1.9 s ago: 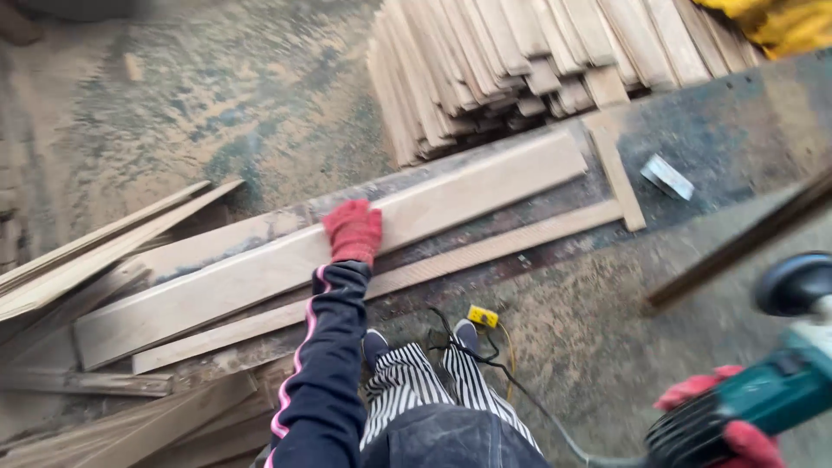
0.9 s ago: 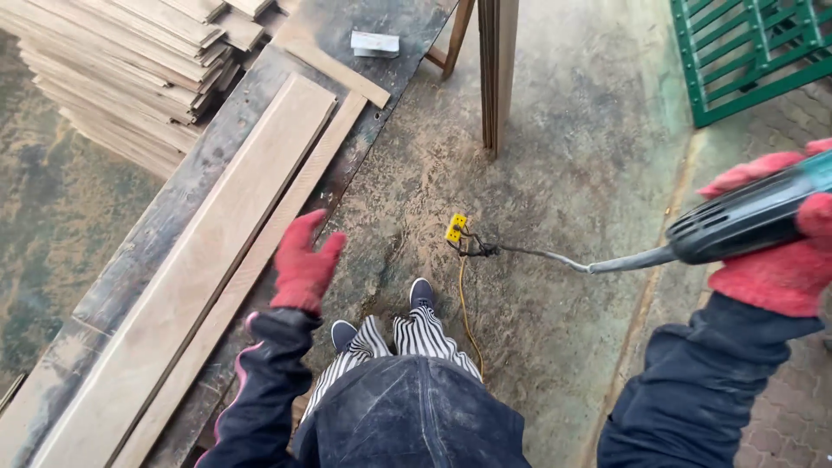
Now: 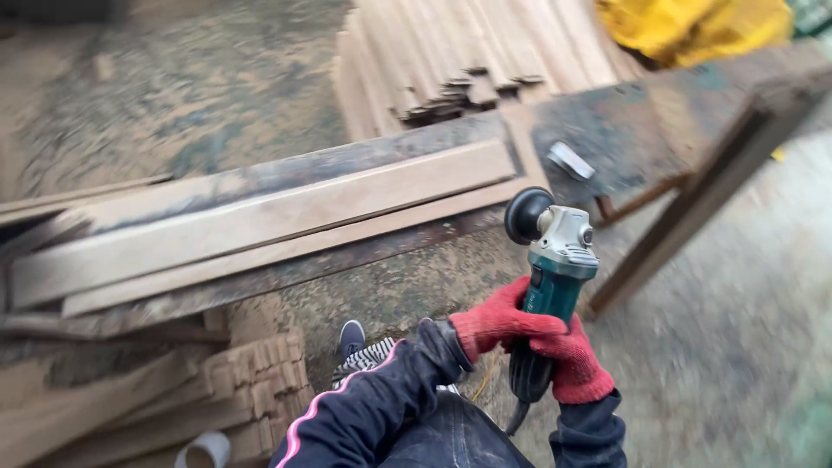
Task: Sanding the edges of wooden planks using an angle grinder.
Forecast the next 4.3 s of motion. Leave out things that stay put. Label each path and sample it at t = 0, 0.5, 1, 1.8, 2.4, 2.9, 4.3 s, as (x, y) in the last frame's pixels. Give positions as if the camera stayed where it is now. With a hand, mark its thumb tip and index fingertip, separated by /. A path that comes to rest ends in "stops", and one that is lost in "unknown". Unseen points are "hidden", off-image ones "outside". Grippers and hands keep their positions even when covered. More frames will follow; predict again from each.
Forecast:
teal angle grinder: (551, 286) (381, 255) (306, 253) (262, 262) (239, 266) (252, 264) (233, 266)
left hand: (551, 331)/(556, 299) (394, 269)/(397, 258) (320, 262)/(323, 258) (273, 269)/(281, 265) (248, 273)/(258, 270) (258, 271)/(267, 269) (263, 264)/(266, 263)
right hand: (537, 349)/(532, 308) (390, 318)/(390, 301) (314, 310)/(323, 290) (269, 314)/(278, 297) (245, 320)/(257, 302) (250, 317)/(266, 301) (196, 323)/(223, 296)

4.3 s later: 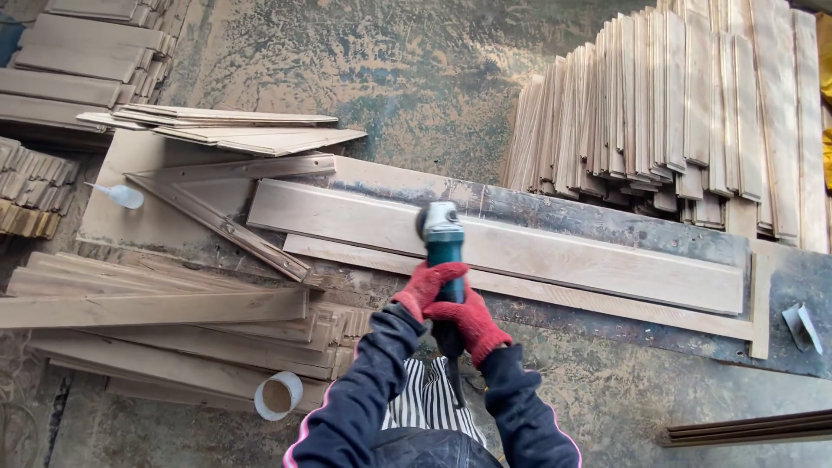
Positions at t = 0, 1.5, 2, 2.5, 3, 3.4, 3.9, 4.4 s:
teal angle grinder: (445, 260) (452, 266) (445, 265) (375, 247) (395, 249) (443, 258) (294, 227) (378, 235)
left hand: (462, 267)/(452, 261) (472, 276)/(462, 268) (465, 273)/(455, 266) (396, 253)/(388, 251) (410, 222)/(410, 219) (460, 268)/(454, 264) (321, 230)/(316, 234) (406, 240)/(400, 237)
right hand: (420, 313)/(438, 291) (421, 316)/(438, 299) (415, 317)/(431, 300) (353, 301)/(369, 283) (372, 305)/(387, 289) (433, 309)/(434, 300) (264, 280)/(288, 255) (342, 289)/(359, 275)

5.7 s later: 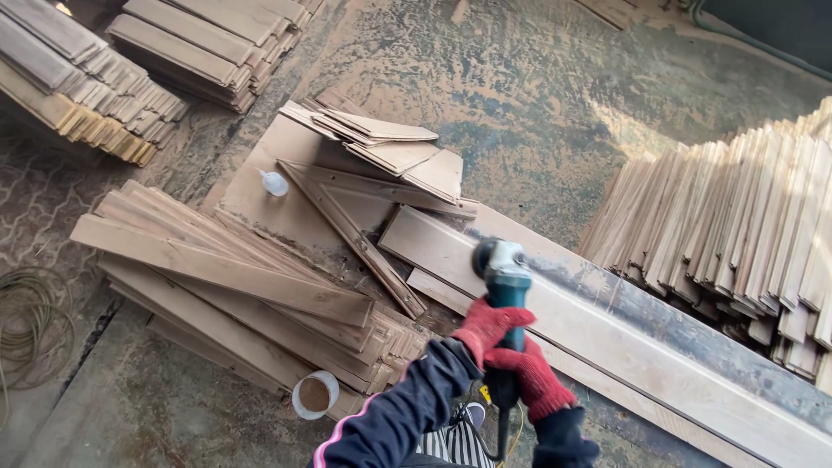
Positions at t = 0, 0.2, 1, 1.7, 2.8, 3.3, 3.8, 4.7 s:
teal angle grinder: (506, 300) (437, 259) (569, 351) (427, 250) (430, 245) (440, 266) (590, 374) (519, 337)
left hand: (527, 320)/(514, 309) (458, 273)/(450, 272) (590, 374)/(570, 359) (448, 253)/(434, 250) (453, 252)/(440, 251) (462, 271)/(447, 269) (611, 400)/(593, 380) (531, 345)/(518, 331)
right hand: (492, 357)/(490, 340) (434, 318)/(433, 300) (548, 406)/(545, 389) (423, 315)/(426, 294) (422, 313)/(430, 295) (435, 330)/(441, 309) (563, 422)/(556, 407) (491, 399)/(501, 378)

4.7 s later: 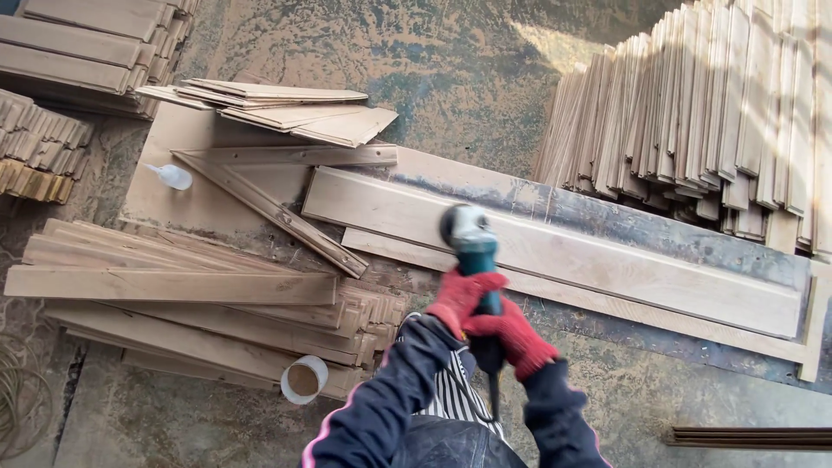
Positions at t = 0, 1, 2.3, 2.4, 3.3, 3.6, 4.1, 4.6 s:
teal angle grinder: (477, 268) (449, 264) (433, 270) (406, 263) (545, 280) (516, 268) (516, 259) (571, 282)
left hand: (493, 274)/(481, 265) (468, 274)/(455, 269) (454, 275)/(441, 268) (428, 267)/(416, 266) (562, 290)/(541, 276) (532, 276)/(510, 267) (533, 273)/(513, 262) (586, 297)/(564, 281)
right hand: (457, 330)/(466, 310) (432, 335)/(443, 311) (419, 339)/(428, 310) (397, 334)/(406, 299) (531, 336)/(536, 314) (516, 332)/(521, 307) (507, 323)/(513, 303) (545, 339)/(552, 322)

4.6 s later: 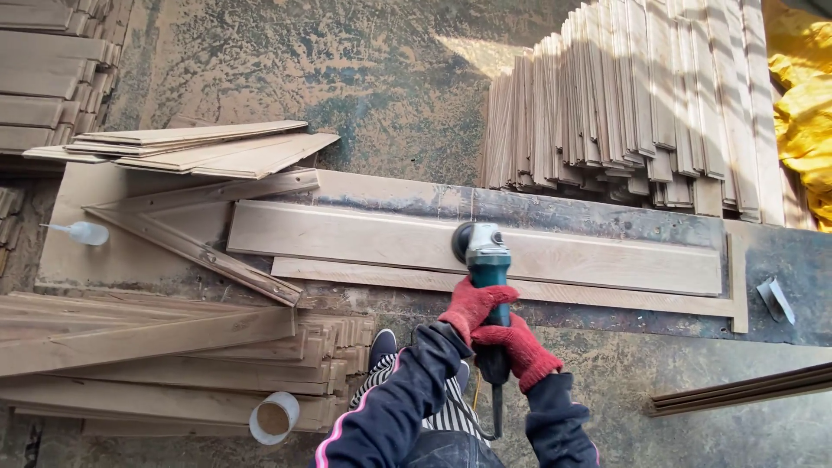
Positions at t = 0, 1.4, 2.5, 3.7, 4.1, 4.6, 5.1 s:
teal angle grinder: (489, 281) (524, 285) (477, 287) (486, 292) (485, 288) (437, 275) (466, 276)
left hand: (508, 293)/(491, 281) (547, 303)/(527, 286) (504, 298)/(483, 286) (510, 304)/(490, 292) (510, 300)/(489, 287) (458, 283)/(441, 275) (494, 291)/(475, 278)
right hand: (462, 342)/(474, 324) (493, 340)/(503, 324) (462, 353)/(470, 330) (469, 358)/(477, 336) (464, 352)/(473, 329) (424, 343)/(431, 318) (446, 340)/(455, 318)

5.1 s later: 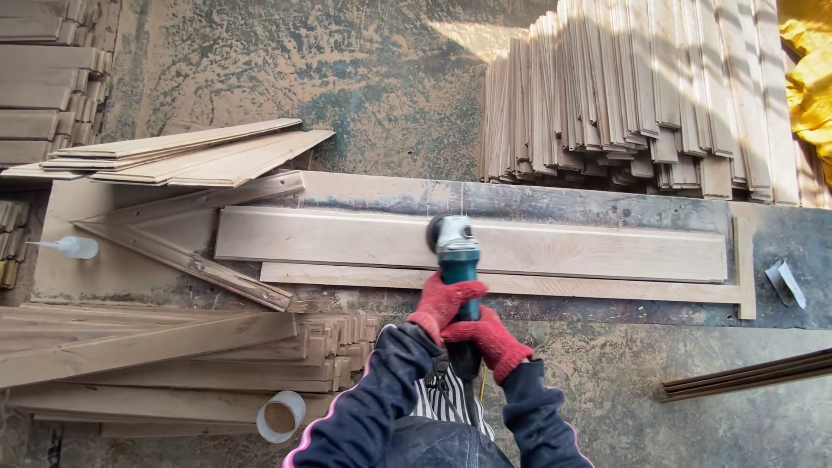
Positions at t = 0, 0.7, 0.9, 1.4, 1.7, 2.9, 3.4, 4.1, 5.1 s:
teal angle grinder: (459, 274) (446, 266) (403, 262) (428, 268) (463, 274) (388, 270) (469, 270) (410, 279) (433, 281)
left hand: (488, 288)/(469, 275) (470, 277)/(454, 266) (429, 267)/(414, 262) (459, 278)/(444, 268) (484, 283)/(470, 273) (414, 273)/(401, 266) (492, 282)/(477, 267) (438, 286)/(422, 274) (459, 287)/(442, 274)
right hand: (437, 339)/(448, 316) (427, 330)/(435, 310) (393, 329)/(402, 306) (413, 334)/(423, 313) (447, 333)/(451, 318) (372, 337)/(382, 317) (443, 331)/(453, 313) (388, 345)/(398, 322) (408, 345)/(418, 326)

